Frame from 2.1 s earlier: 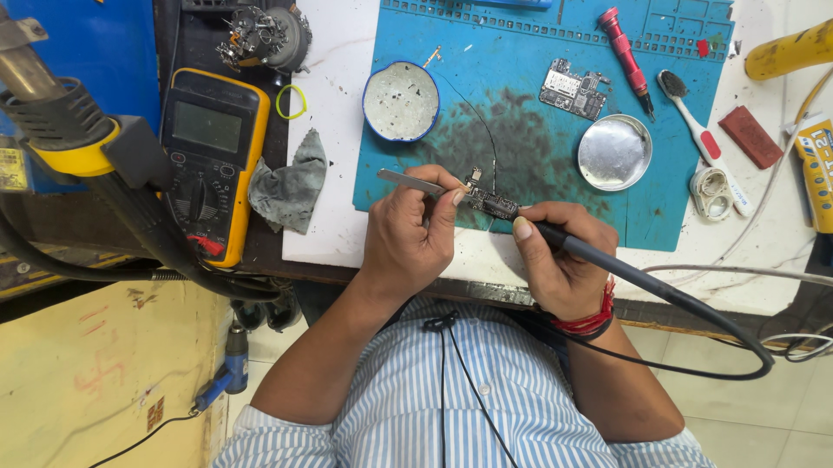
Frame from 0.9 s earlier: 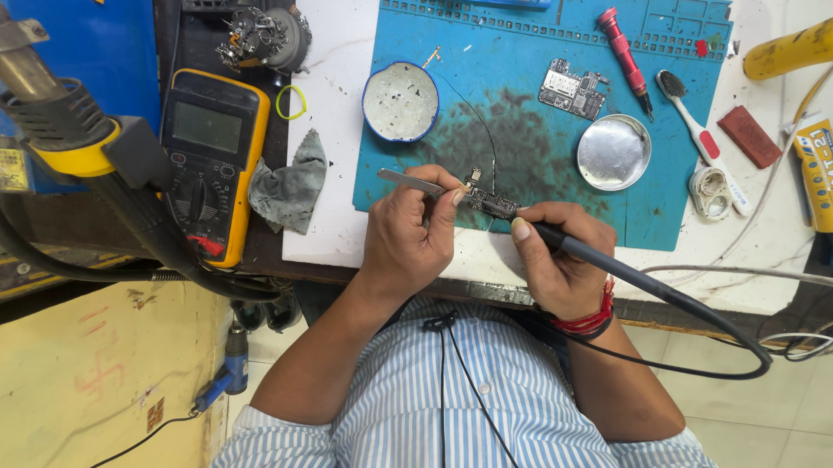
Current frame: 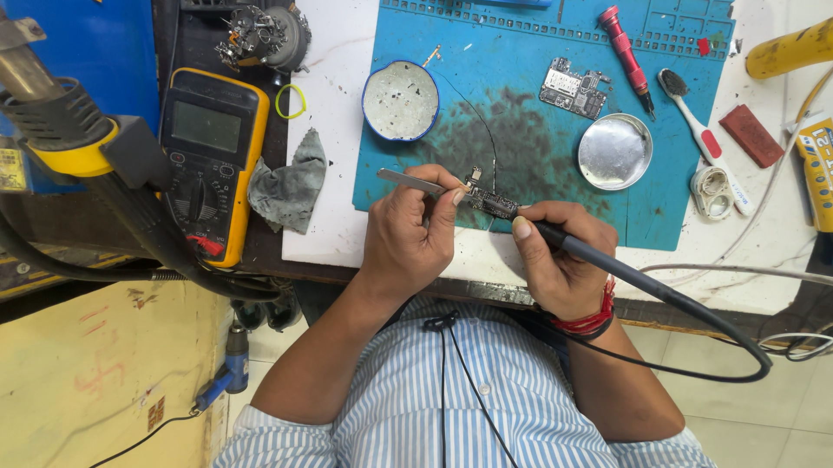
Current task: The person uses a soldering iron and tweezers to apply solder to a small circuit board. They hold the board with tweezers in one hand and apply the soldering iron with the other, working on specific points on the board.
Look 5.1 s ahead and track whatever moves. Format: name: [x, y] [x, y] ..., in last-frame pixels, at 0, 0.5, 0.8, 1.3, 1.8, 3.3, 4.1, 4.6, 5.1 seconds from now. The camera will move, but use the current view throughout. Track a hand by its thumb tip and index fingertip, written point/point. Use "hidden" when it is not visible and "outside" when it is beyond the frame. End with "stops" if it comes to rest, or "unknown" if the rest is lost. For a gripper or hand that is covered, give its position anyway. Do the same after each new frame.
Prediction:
soldering iron with dark handle: [577, 247] [577, 247] [536, 245] [522, 218] [512, 227] [568, 281] stops
metal tweezers: [420, 183] [421, 183] [422, 182] [425, 178] [400, 181] [427, 192] stops
narrow black circuit board: [492, 202] [492, 202] [486, 200] [489, 179] [485, 185] [497, 182] stops
left hand: [459, 189]/[452, 188] [460, 189]/[450, 189] [458, 188]/[449, 186] [461, 186]/[451, 178] [436, 180]/[428, 174] [465, 198]/[455, 196] stops
right hand: [521, 220]/[527, 213] [521, 222]/[526, 215] [509, 219]/[515, 199] [514, 201]/[501, 170] [502, 206]/[489, 184] [520, 243]/[534, 238] [516, 240]/[531, 235] stops

